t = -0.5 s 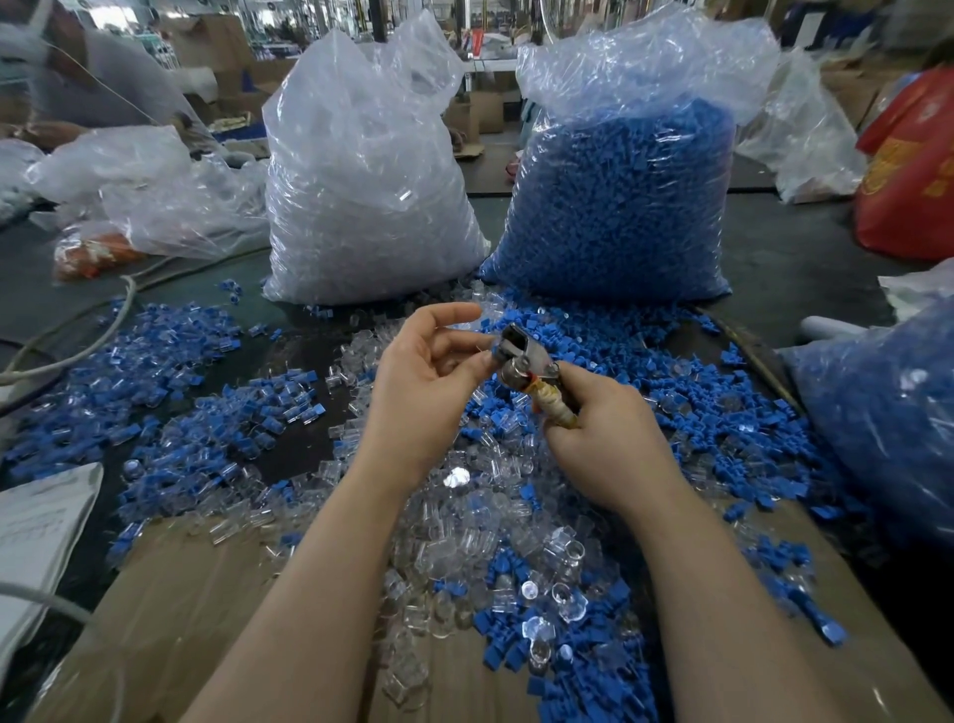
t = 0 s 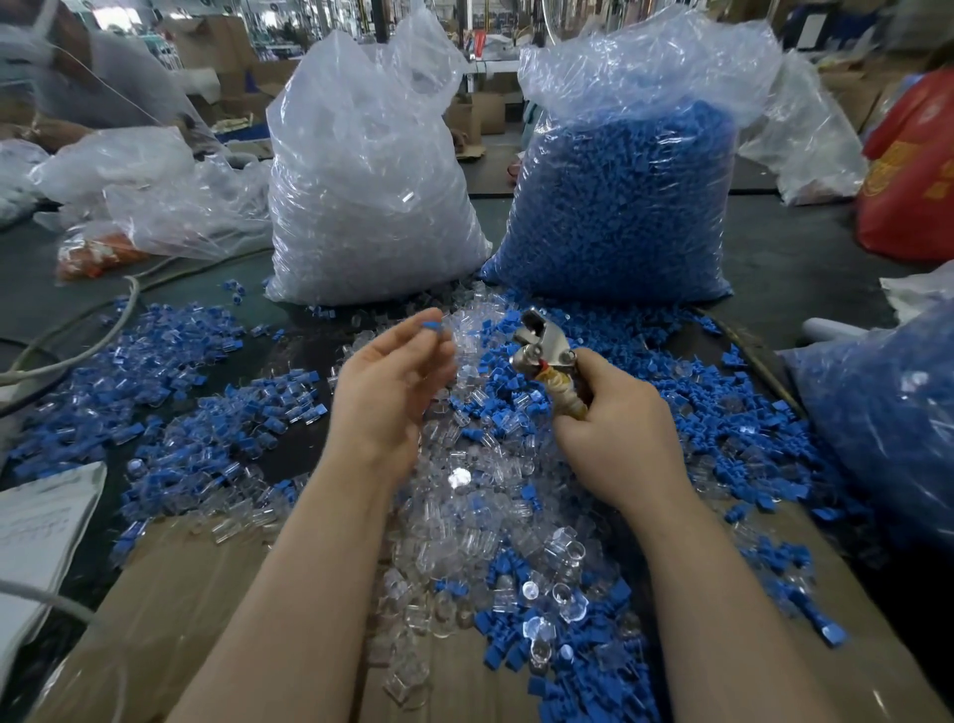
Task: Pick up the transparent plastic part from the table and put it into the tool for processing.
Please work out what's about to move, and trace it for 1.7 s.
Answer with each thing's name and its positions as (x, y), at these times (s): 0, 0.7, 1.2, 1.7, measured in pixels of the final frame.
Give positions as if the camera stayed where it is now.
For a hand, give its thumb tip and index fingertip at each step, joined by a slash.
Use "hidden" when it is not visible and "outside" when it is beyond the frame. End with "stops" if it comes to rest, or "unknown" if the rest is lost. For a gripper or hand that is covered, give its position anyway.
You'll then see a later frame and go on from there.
metal pliers with wrapped handle: (552, 358) (610, 351) (611, 372) (614, 394)
left hand: (432, 338)/(441, 320) (191, 403)/(220, 370) (360, 318)/(381, 330) (467, 357)/(472, 364)
right hand: (562, 409)/(563, 403) (615, 395)/(618, 395) (606, 407)/(635, 403) (597, 424)/(659, 398)

